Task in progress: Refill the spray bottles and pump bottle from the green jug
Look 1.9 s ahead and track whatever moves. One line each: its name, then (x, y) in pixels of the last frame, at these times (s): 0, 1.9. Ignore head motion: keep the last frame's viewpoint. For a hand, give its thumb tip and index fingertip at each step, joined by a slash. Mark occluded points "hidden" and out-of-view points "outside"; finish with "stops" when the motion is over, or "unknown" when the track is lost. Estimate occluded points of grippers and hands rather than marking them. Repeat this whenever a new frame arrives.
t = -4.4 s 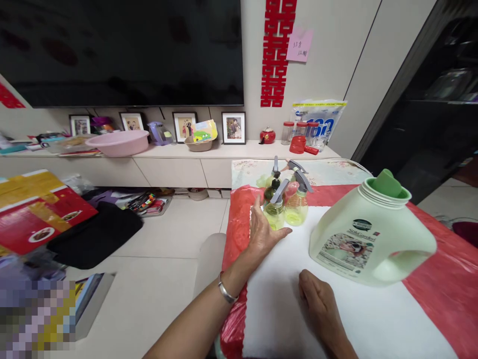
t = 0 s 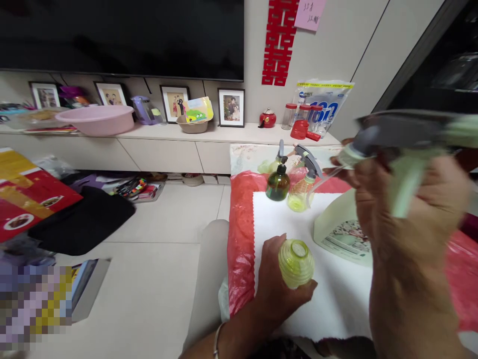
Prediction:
yellow ribbed spray bottle body: (296, 264) (291, 242)
grey trigger spray head: (407, 140) (267, 212)
left hand: (306, 282)/(284, 239) (299, 255)/(284, 224)
right hand: (356, 160)/(341, 147) (418, 241)/(421, 223)

